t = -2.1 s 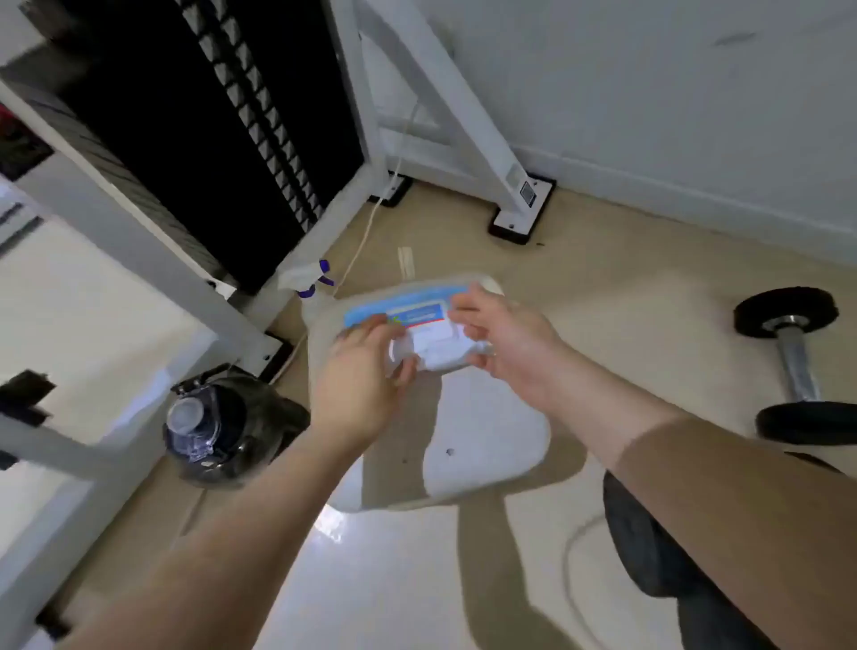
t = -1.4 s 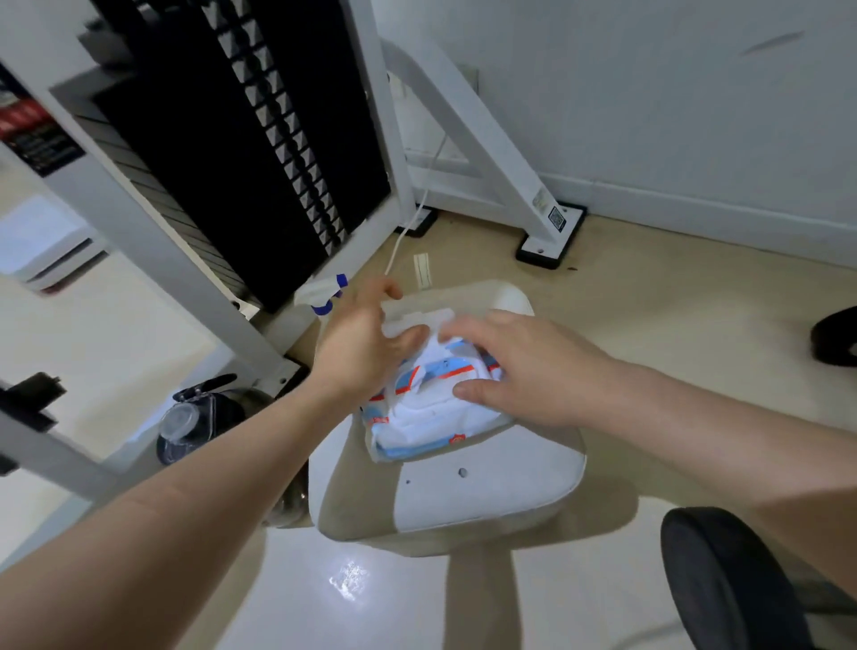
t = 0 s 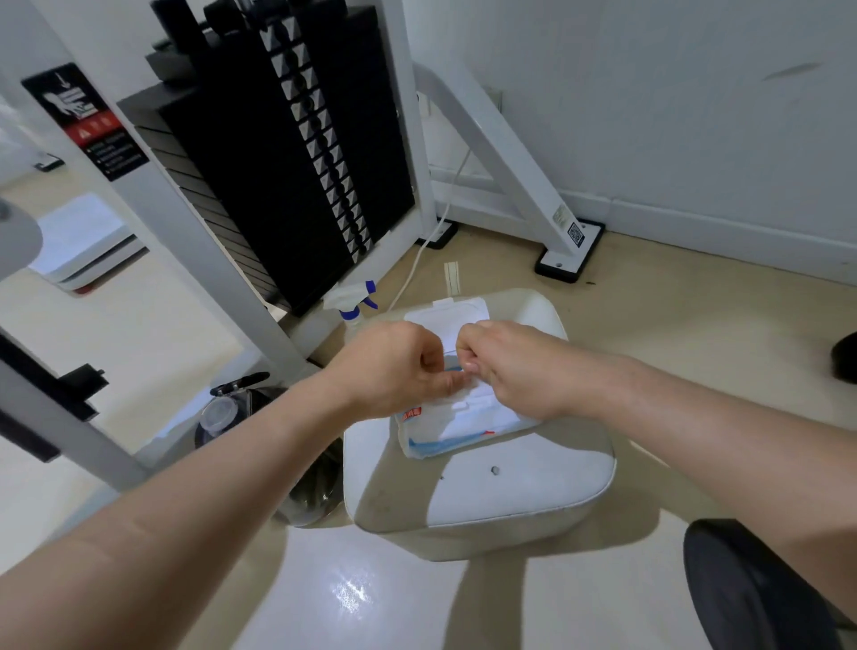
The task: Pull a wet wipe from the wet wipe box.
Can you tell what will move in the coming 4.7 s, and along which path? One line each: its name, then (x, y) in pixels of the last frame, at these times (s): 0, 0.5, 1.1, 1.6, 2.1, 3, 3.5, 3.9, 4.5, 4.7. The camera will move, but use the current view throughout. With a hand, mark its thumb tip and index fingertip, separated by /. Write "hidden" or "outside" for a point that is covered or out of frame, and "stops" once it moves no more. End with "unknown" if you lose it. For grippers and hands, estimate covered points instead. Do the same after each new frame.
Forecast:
white wet wipe: hidden hidden (471, 379) (458, 379) (468, 381) (474, 368) (465, 368) (487, 359) (466, 360) (457, 365)
left hand: (480, 375)/(426, 385) (460, 379)/(455, 385) (474, 374)/(459, 379) (421, 380)/(437, 371) (470, 369)/(462, 372) (458, 381)/(455, 374) (456, 357)/(452, 355) (468, 354)/(441, 375) (453, 341)/(454, 350) (465, 360)/(456, 360)
right hand: (479, 362)/(473, 369) (467, 386)/(470, 382) (476, 365)/(475, 374) (476, 366)/(471, 369) (472, 383)/(470, 379) (493, 341)/(497, 371) (476, 351)/(474, 359) (472, 333)/(482, 344) (488, 329)/(493, 317) (468, 354)/(470, 343)

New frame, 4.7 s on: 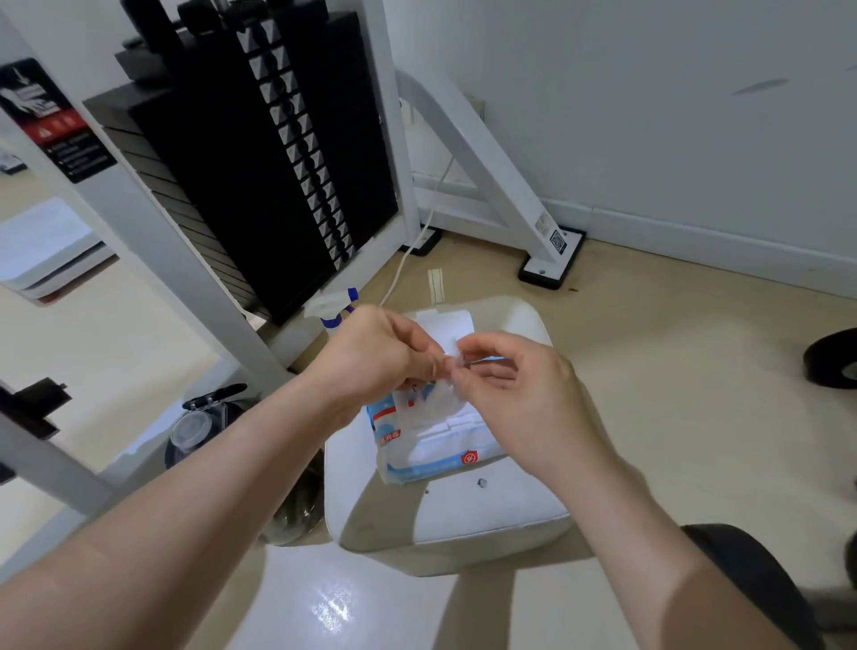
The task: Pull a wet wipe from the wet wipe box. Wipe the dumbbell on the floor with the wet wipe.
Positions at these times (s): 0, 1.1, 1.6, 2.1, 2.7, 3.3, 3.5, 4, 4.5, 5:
blue and white wet wipe pack: (442, 426) (444, 408) (446, 406) (447, 405) (460, 409) (455, 402) stops
white wet wipe: (442, 375) (368, 254) (375, 420) (355, 426) (360, 456) (363, 442) (414, 338) (590, 242) hidden hidden
left hand: (451, 369)/(441, 370) (326, 196)/(349, 207) (425, 404)/(389, 403) (425, 372)/(420, 393) (424, 400)/(472, 396) (431, 403)/(404, 393) (433, 294)/(429, 273) (604, 150)/(585, 182) unknown
right hand: (453, 363)/(455, 352) (448, 394)/(471, 420) (436, 381)/(443, 379) (429, 415)/(443, 418) (446, 342)/(442, 346) (459, 448)/(470, 444) (455, 304)/(436, 322) (612, 191)/(618, 176) unknown

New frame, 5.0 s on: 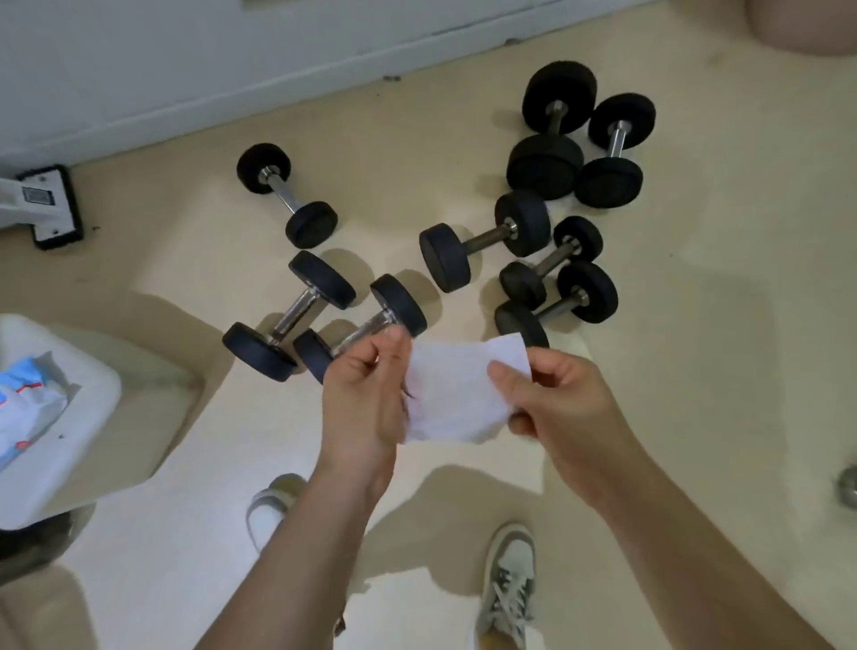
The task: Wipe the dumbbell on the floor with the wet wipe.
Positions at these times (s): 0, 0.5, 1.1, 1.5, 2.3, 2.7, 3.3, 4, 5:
white wet wipe: (459, 389) (429, 352) (412, 323) (425, 304) (412, 353) (388, 347) (378, 361) (388, 337) (385, 341)
black dumbbell with chrome handle: (362, 332) (362, 332) (367, 326) (402, 343) (418, 346) (396, 349) (384, 347) (400, 356) (394, 357)
left hand: (398, 328)/(419, 355) (374, 323)/(381, 338) (314, 369)/(340, 347) (409, 417)/(400, 396) (412, 409)/(410, 381) (384, 363)/(390, 350) (400, 404)/(392, 382) (423, 420)/(417, 391) (396, 374)/(390, 368)
right hand: (494, 366)/(484, 376) (465, 332)/(474, 342) (399, 326)/(405, 316) (419, 310)/(421, 300) (414, 356)/(410, 354) (393, 350)/(388, 348) (387, 362)/(381, 365) (397, 342)/(390, 346) (395, 347)/(392, 348)

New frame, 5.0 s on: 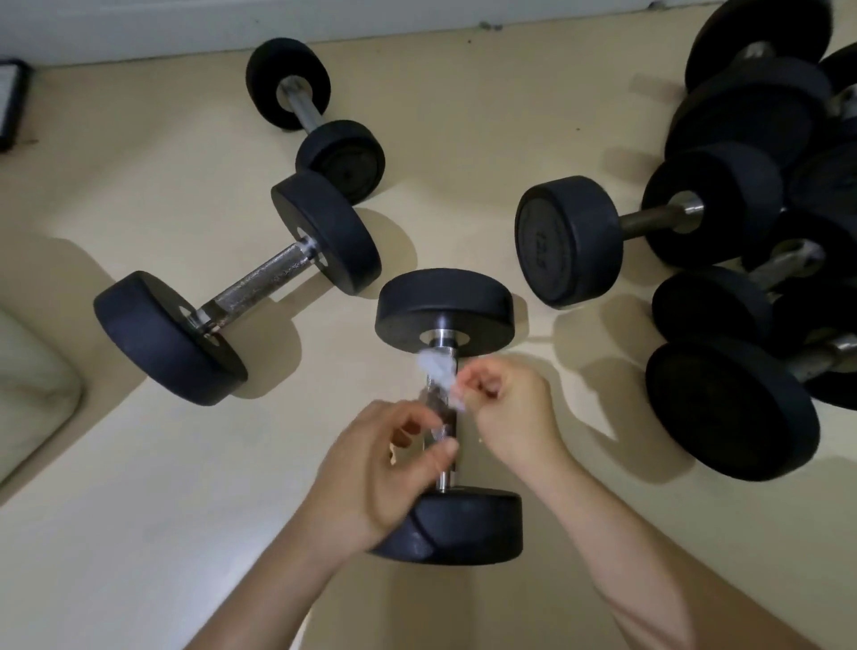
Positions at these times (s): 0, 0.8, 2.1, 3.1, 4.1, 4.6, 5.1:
white wet wipe: (441, 371) (415, 365) (313, 399) (333, 384) (232, 410) (156, 398) (118, 464)
black dumbbell with chrome handle: (441, 413) (436, 411) (336, 409) (357, 412) (297, 407) (233, 414) (202, 404)
left hand: (461, 450)/(445, 432) (468, 586)/(425, 504) (326, 586)/(311, 490) (380, 579)/(350, 493) (228, 511)/(207, 457) (105, 518)/(49, 477) (52, 469)/(5, 479)
right hand: (456, 389)/(454, 387) (434, 373)/(426, 375) (339, 412)/(321, 419) (355, 391)/(338, 392) (275, 390)/(251, 404) (198, 382)/(161, 394) (143, 451)/(126, 470)

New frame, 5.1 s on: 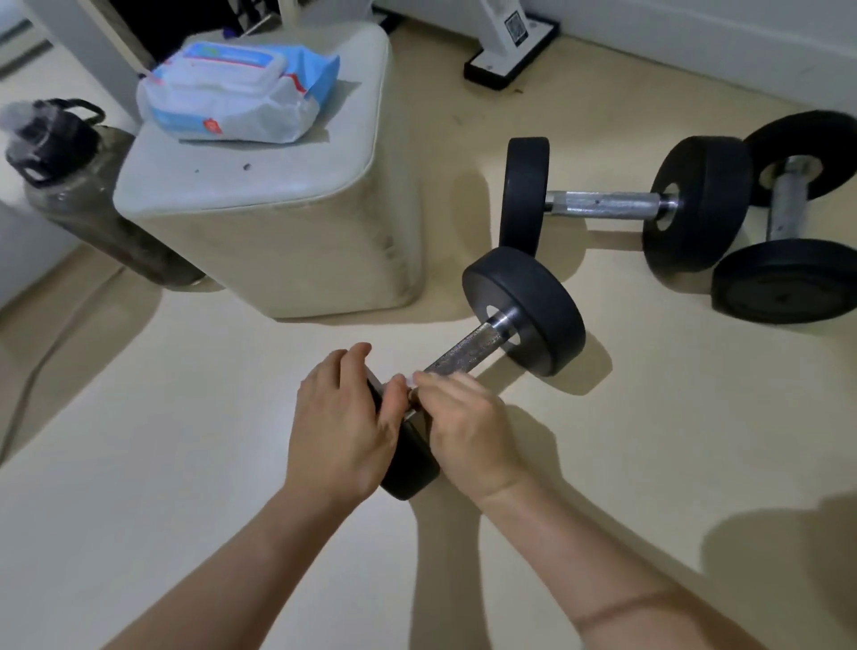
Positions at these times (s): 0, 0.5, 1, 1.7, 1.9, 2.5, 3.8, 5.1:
white wet wipe: (414, 385) (453, 316) (495, 316) outside outside outside hidden (580, 203)
black dumbbell with chrome handle: (459, 360) (441, 352) (425, 347) (415, 321) stops
left hand: (400, 373)/(367, 341) (360, 340)/(366, 336) (359, 337)/(354, 331) outside outside outside (701, 173)/(724, 164) (550, 179)/(537, 172)
right hand: (432, 391)/(414, 393) (481, 326)/(460, 323) (496, 334)/(495, 292) outside outside outside (700, 149)/(681, 143) (574, 258)/(564, 223)

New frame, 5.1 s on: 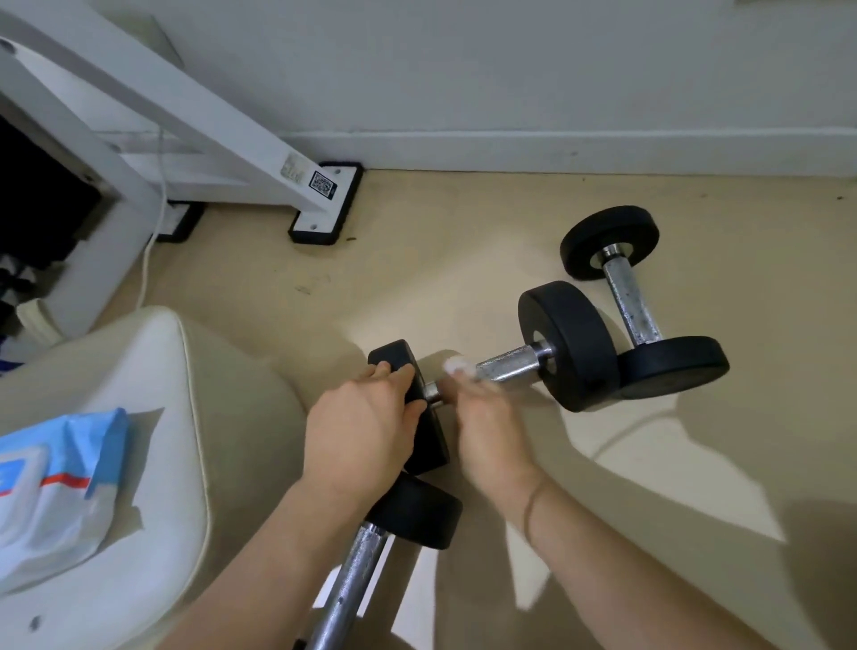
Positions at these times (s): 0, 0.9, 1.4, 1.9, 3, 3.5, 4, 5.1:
white wet wipe: (458, 366) (465, 327) (454, 323) (443, 306) (433, 293) (418, 269) (412, 269) (443, 306)
black dumbbell with chrome handle: (487, 374) (469, 345) (466, 326) (463, 317) (453, 300) (439, 274) (439, 270) (455, 305)
left hand: (420, 391)/(403, 382) (403, 306)/(403, 331) (381, 275)/(388, 300) (401, 308)/(385, 292) (404, 332)/(387, 247) (394, 268)/(371, 241) (391, 319)/(366, 233) (423, 327)/(416, 275)
right hand: (479, 424)/(452, 391) (475, 347)/(462, 337) (469, 321)/(452, 318) (443, 339)/(441, 328) (448, 308)/(431, 307) (445, 287)/(427, 276) (425, 293)/(406, 286) (467, 306)/(458, 302)

